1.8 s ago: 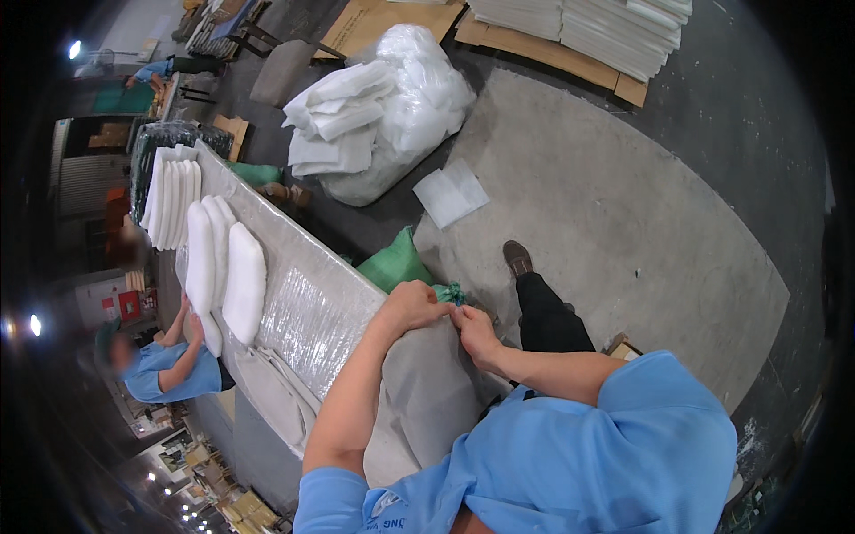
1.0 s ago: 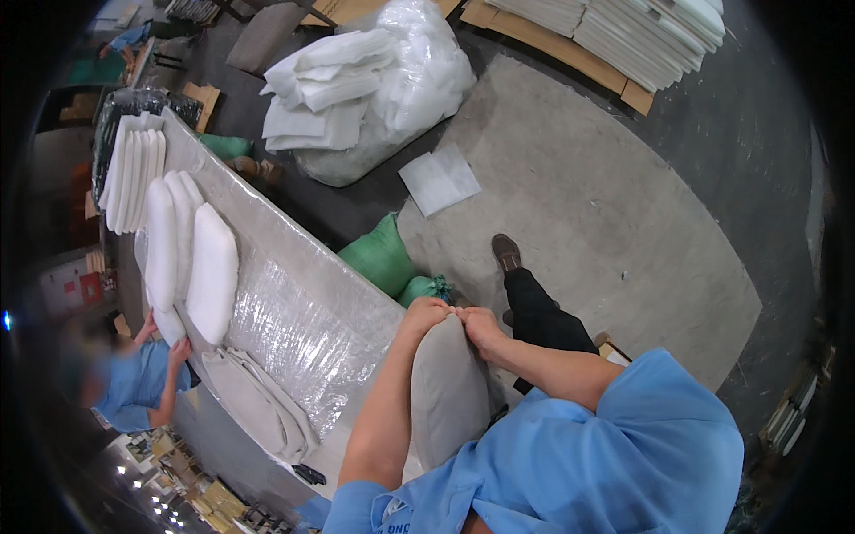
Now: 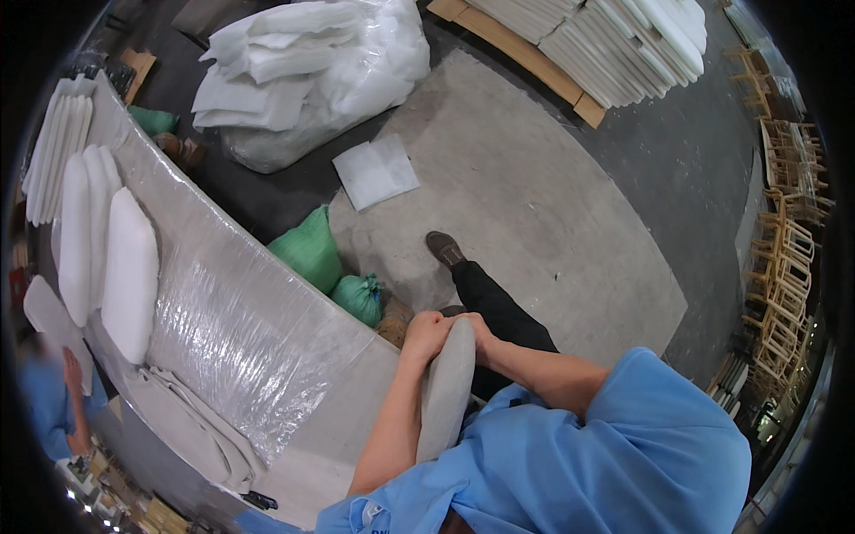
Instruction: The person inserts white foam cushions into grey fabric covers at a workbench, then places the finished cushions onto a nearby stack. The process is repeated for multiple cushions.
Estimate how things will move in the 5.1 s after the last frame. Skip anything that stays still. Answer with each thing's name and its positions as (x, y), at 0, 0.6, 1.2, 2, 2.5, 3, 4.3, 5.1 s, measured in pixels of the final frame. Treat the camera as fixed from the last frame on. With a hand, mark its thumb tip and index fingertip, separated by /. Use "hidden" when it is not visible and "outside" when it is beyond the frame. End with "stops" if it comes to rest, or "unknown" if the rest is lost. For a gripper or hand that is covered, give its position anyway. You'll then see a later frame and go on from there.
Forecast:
grey fabric-covered cushion: (448, 390) (463, 394) (447, 410) (432, 424) (438, 396) (428, 422) (308, 485) (439, 430)
left hand: (451, 319)/(440, 333) (444, 308)/(437, 319) (399, 410)/(404, 410) (371, 447)/(373, 446) (391, 446)/(401, 444) (400, 455)/(410, 456) (418, 493)/(402, 476) (420, 432)/(417, 426)
right hand: (445, 319)/(441, 326) (477, 305)/(452, 329) (413, 299)/(432, 331) (370, 413)/(371, 386) (358, 393)/(358, 379) (343, 417)/(345, 405) (306, 507)/(266, 468) (421, 460)/(405, 456)

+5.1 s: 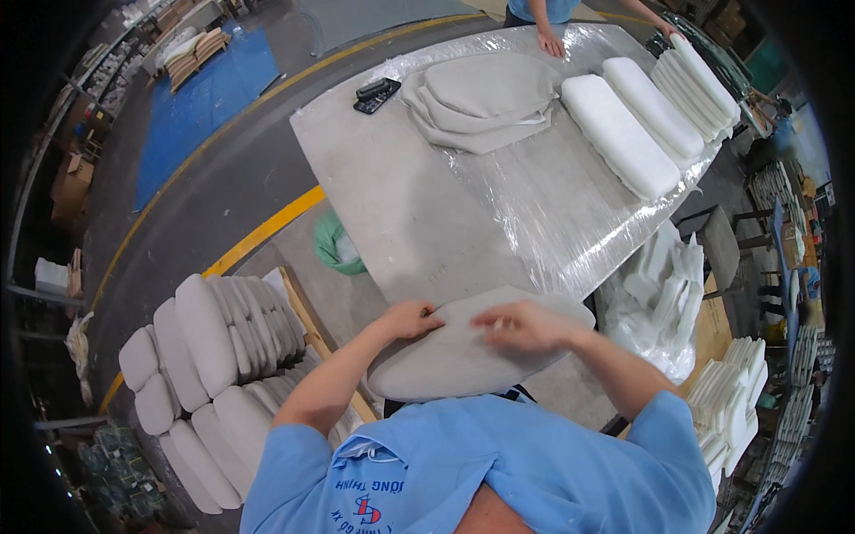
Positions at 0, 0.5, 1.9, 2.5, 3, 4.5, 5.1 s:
grey fabric-covered cushion: (468, 350) (477, 353) (481, 361) (471, 316) (458, 324) (451, 267) (536, 282)
left hand: (443, 323)/(431, 316) (444, 293)/(434, 294) (376, 336)/(373, 353) (370, 314)/(384, 319) (376, 316)/(384, 321) (407, 245)/(398, 195) (511, 287)/(499, 276)
right hand: (489, 339)/(476, 319) (476, 292)/(481, 290) (546, 303)/(559, 322) (554, 272)/(545, 255) (515, 331)/(494, 300) (512, 263)/(526, 206) (631, 203)/(600, 200)

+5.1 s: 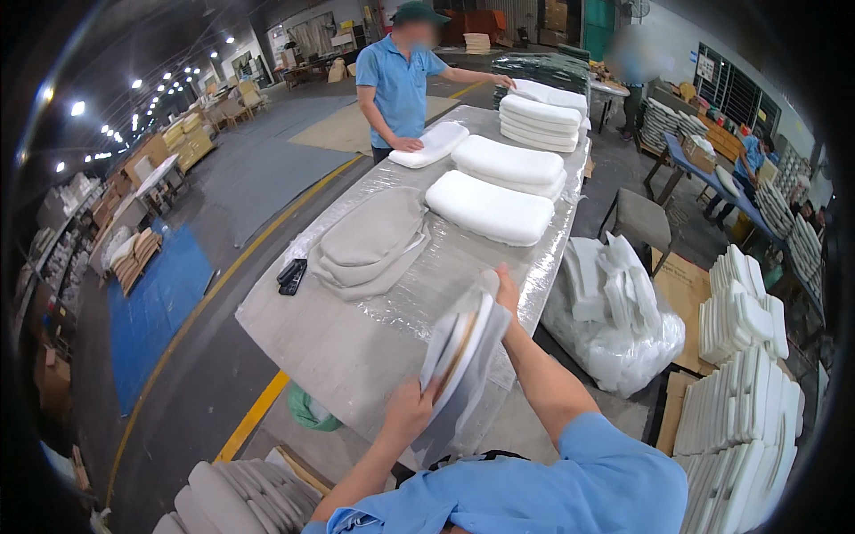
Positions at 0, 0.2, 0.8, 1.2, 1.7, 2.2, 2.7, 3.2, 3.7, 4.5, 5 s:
grey fabric-covered cushion: (464, 367) (467, 365) (463, 370) (451, 364) (446, 368) (442, 365) (436, 371) (447, 382) (469, 382) (468, 378) (458, 375)
left hand: (442, 380)/(433, 377) (460, 355)/(457, 360) (440, 281)/(439, 273) (428, 268)/(431, 279) (422, 282)/(428, 292) (418, 267)/(423, 273) (332, 379)/(339, 386) (430, 390)/(422, 362) (488, 305)/(492, 295) (489, 298)/(495, 290) (488, 292)/(487, 286)
right hand: (508, 263)/(486, 277) (505, 266)/(489, 270) (449, 282)/(450, 263) (438, 272)/(438, 274) (438, 286)/(435, 292) (474, 299)/(463, 296) (544, 338)/(514, 347) (483, 299)/(480, 294) (501, 309)/(497, 315) (500, 299)/(490, 303) (497, 298)/(484, 301)

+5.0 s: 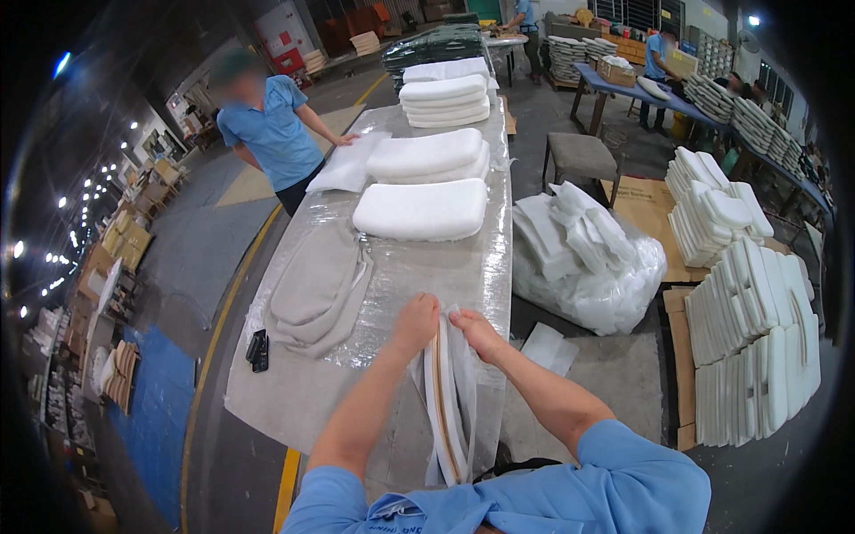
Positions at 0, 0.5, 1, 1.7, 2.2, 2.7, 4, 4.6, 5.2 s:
grey fabric-covered cushion: (445, 400) (450, 398) (441, 409) (442, 396) (439, 425) (457, 429) (458, 452) (469, 455) (462, 456)
left hand: (441, 309)/(438, 304) (436, 311)/(437, 306) (423, 326)/(424, 323) (393, 461)/(408, 457) (389, 497)/(395, 480) (396, 482)/(411, 479) (456, 465)/(446, 454) (464, 464)/(449, 452) (406, 502)/(415, 506)
right hand: (452, 311)/(442, 318) (442, 324)/(446, 329) (436, 355)/(446, 354) (452, 294)/(448, 308) (483, 327)/(481, 340) (494, 354)/(492, 346) (478, 440)/(472, 424) (474, 441)/(468, 424) (494, 396)/(512, 371)

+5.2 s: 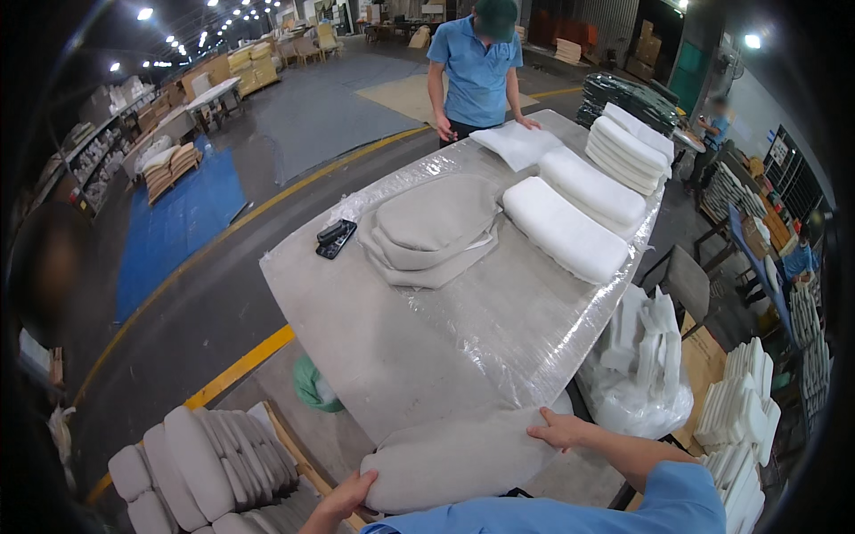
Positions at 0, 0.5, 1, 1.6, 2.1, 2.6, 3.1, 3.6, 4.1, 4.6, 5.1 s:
grey fabric-covered cushion: (457, 461) (464, 462) (469, 467) (470, 465) (460, 457) (459, 457) (460, 452) (448, 449) (428, 476) outside hidden
left hand: (375, 469)/(373, 475) (375, 459)/(372, 475) (375, 458)/(374, 475) (376, 458)/(376, 473) (373, 444)/(369, 456) (394, 474)/(386, 459) (430, 456)/(418, 438) (385, 453)/(365, 441) (363, 464)/(376, 455) outside outside
right hand: (527, 428)/(547, 416) (522, 417)/(546, 418) (522, 416)/(542, 422) (521, 413)/(536, 423) (511, 405)/(527, 410) (508, 418)/(513, 402) (465, 453)/(461, 428) (521, 399)/(520, 386) (517, 430)/(510, 396) (365, 483)/(363, 467) outside

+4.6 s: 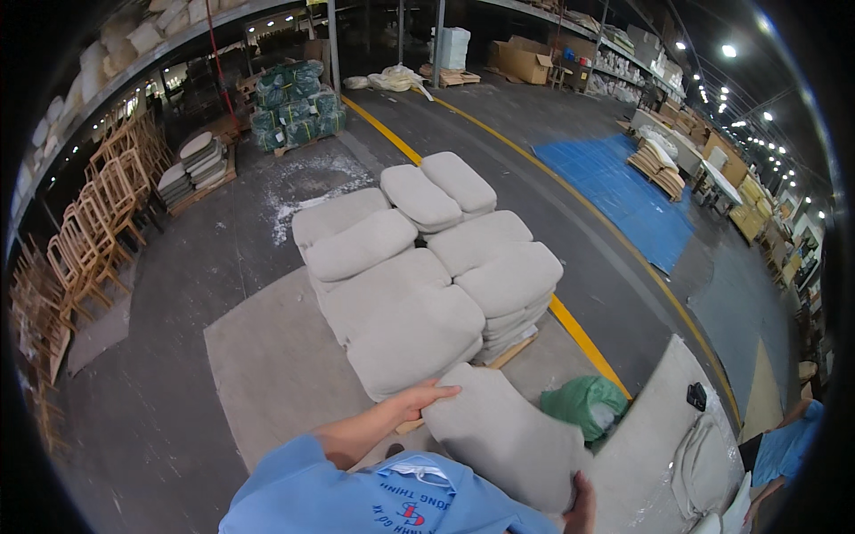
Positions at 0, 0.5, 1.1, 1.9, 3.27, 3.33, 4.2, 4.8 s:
grey fabric-covered cushion: (505, 438) (459, 266) (388, 257) (371, 222) hidden hidden (616, 364) (616, 364)
left hand: (459, 387)/(459, 383) (413, 377)/(421, 362) (364, 315)/(375, 322) (372, 230)/(356, 231) (525, 462)/(531, 460) (540, 464)/(545, 462) (726, 469)/(739, 443) unknown
right hand: (577, 468)/(572, 460) (472, 342)/(476, 314) (415, 267)/(418, 259) (440, 497)/(434, 504) outside outside outside unknown

